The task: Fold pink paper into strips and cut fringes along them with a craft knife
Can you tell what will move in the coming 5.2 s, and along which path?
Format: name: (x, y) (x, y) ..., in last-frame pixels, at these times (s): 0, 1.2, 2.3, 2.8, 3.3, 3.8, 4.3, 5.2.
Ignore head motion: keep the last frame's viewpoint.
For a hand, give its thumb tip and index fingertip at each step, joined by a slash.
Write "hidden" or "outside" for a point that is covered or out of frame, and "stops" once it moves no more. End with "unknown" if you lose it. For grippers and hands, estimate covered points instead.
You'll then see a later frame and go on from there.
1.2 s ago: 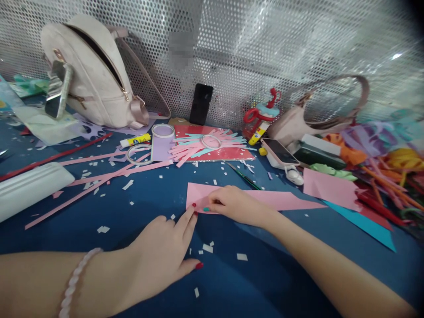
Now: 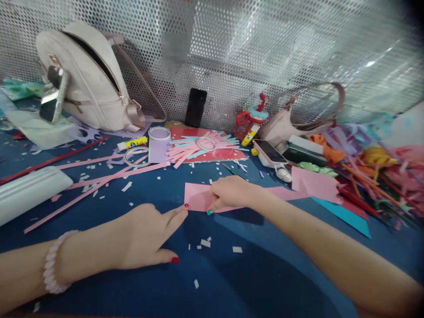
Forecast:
long pink paper sheet: (229, 201) (196, 204) (199, 203) (207, 206) (209, 206) (209, 207) (210, 208) (205, 209)
left hand: (172, 253)/(185, 214) (174, 208)/(178, 215) (175, 208)/(176, 215) (175, 208)/(177, 214) (175, 208)/(177, 215) (177, 208)/(177, 214) (177, 214)/(177, 216) (172, 242)/(187, 249)
right hand: (208, 212)/(219, 202) (197, 221)/(202, 217) (208, 222)/(209, 210) (233, 224)/(235, 210) (235, 229)/(239, 215) (249, 228)/(254, 212) (284, 228)/(291, 228) (253, 240)/(234, 230)

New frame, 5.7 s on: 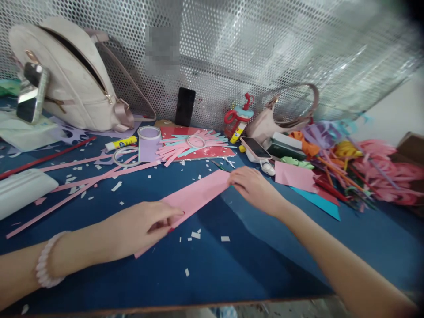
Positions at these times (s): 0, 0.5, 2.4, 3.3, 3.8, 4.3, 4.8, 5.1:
long pink paper sheet: (191, 199) (172, 201) (170, 200) (170, 199) (170, 198) (170, 197) stops
green craft knife: (220, 167) hidden hidden hidden (218, 264) (214, 250) (208, 237) (203, 230)
left hand: (166, 227)/(184, 226) (175, 246)/(184, 243) (186, 309)/(206, 256) (180, 308)/(206, 256) (190, 313)/(207, 257) (180, 303)/(207, 257) (181, 305)/(206, 255) (180, 305)/(207, 253)
right hand: (234, 183)/(228, 188) (199, 167)/(192, 161) unknown

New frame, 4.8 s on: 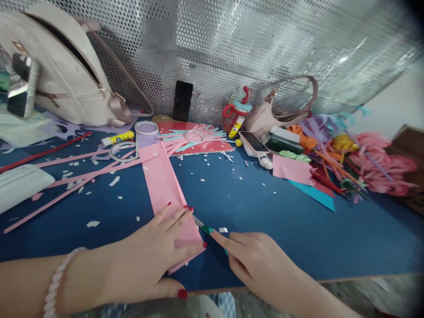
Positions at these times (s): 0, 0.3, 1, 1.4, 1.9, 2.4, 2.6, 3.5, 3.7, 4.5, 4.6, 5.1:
long pink paper sheet: (166, 190) (166, 190) (167, 195) (166, 195) (167, 195) (183, 225) (181, 225) (178, 225) (177, 227) (175, 224) stops
green craft knife: (206, 229) (201, 222) (201, 221) (193, 208) (187, 198) (201, 221) (200, 221) (187, 204) (183, 197) (176, 190) (174, 188) (165, 177)
left hand: (180, 292)/(204, 246) (179, 293)/(205, 244) (171, 255)/(190, 217) (172, 253)/(190, 216) (174, 255)/(192, 216) (188, 244)/(193, 204) (174, 232)/(184, 198) (167, 245)/(184, 212) (166, 245)/(184, 211) (162, 219)/(171, 194) stops
right hand: (231, 249)/(208, 232) (224, 240)/(203, 224) (225, 237)/(203, 224) (216, 221)/(196, 209) (209, 210)/(191, 200) (227, 236)/(203, 223) (227, 235)/(202, 222) (211, 216)/(191, 206) (204, 207)/(186, 199) (197, 199)/(180, 191) (195, 196)/(178, 189) (182, 184)/(169, 178)

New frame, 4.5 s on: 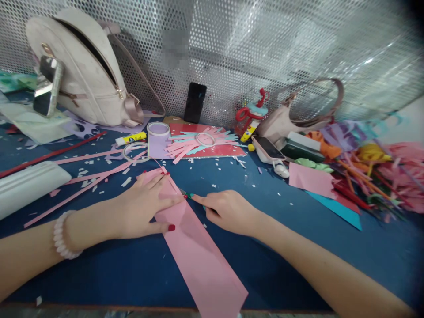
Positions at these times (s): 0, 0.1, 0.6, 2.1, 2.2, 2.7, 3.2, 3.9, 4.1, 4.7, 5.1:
long pink paper sheet: (187, 232) (187, 232) (186, 232) (182, 224) (182, 224) (182, 224) (182, 224) (182, 224) (182, 224) (187, 236) (191, 237)
green craft knife: (187, 195) (186, 193) (176, 181) (203, 176) (203, 176) (203, 176) (203, 176) (203, 176) (203, 176) (206, 180) (250, 179)
narrow pink paper strip: hidden hidden hidden (194, 185) (197, 170) (190, 140) (193, 140) (191, 141) (191, 142) hidden hidden
thin white tape roll: (205, 139) (205, 139) (205, 139) (205, 139) (205, 139) (205, 139) (236, 126) (226, 113) (206, 138) stops
left hand: (172, 225)/(182, 199) (172, 225)/(182, 199) (171, 225)/(184, 198) (172, 185)/(174, 191) (176, 172)/(178, 176) (182, 144)/(180, 142) (181, 147)/(179, 144) (180, 145)/(178, 142) (182, 145)/(181, 140) (181, 242)/(200, 221) (193, 225)/(204, 234)
right hand: (209, 206)/(191, 196) (207, 203)/(189, 193) (194, 189)/(180, 182) (217, 182)/(207, 184) (222, 164)/(213, 165) (203, 141)/(202, 141) (236, 131)/(233, 131) (224, 128)/(219, 125) (204, 144)/(205, 144) (200, 181)/(204, 179) (249, 174)/(256, 180)

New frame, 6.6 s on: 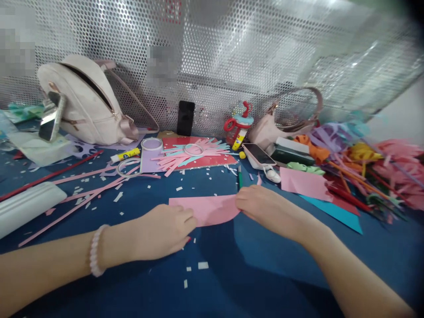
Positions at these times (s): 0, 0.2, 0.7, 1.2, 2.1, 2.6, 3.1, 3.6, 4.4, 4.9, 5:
long pink paper sheet: (219, 209) (219, 210) (223, 203) (220, 202) (223, 195) (223, 193) (220, 192) (210, 202) (220, 214) (213, 209) (212, 209)
left hand: (187, 239)/(186, 233) (179, 228)/(177, 226) (178, 223)/(176, 228) (178, 217)/(178, 223) (172, 248)/(179, 228) (172, 239)/(179, 228) (168, 232)/(177, 230) (169, 231)/(175, 230) (173, 235)/(180, 229) (163, 229)/(173, 232) (159, 237)/(169, 240)
right hand: (243, 207)/(245, 216) (230, 215)/(229, 220) (214, 220)/(209, 225) (195, 216)/(189, 222) (196, 211)/(202, 215) (195, 212)/(202, 216) (183, 222)/(195, 211) (208, 220)/(218, 208) (207, 217)/(220, 215) (215, 237)/(204, 232) (221, 237)/(209, 231)

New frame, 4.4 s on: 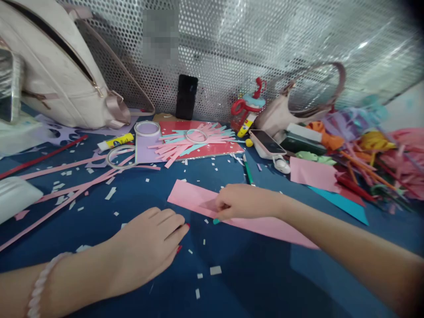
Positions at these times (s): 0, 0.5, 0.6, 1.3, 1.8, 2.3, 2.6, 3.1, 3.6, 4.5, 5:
long pink paper sheet: (235, 216) (226, 209) (226, 209) (212, 206) (204, 209) (206, 212) (205, 212) (208, 221) (207, 221) (207, 223) (208, 226)
left hand: (181, 243)/(188, 232) (167, 233)/(179, 234) (164, 243)/(175, 244) (172, 215)/(183, 219) (174, 216)/(190, 222) (177, 225)/(189, 223) (168, 223)/(184, 223) (164, 215)/(183, 220) (166, 216)/(181, 220) (168, 217)/(178, 221) (167, 217)/(183, 219)
right hand: (218, 217)/(235, 215) (229, 241)/(215, 233) (238, 242)/(221, 232) (218, 215)/(214, 223) (215, 224)/(220, 228) (221, 225)/(225, 234) (216, 223)/(217, 232) (187, 225)/(204, 222) (182, 224)/(203, 222) (192, 231)/(208, 220) (186, 226)/(203, 221)

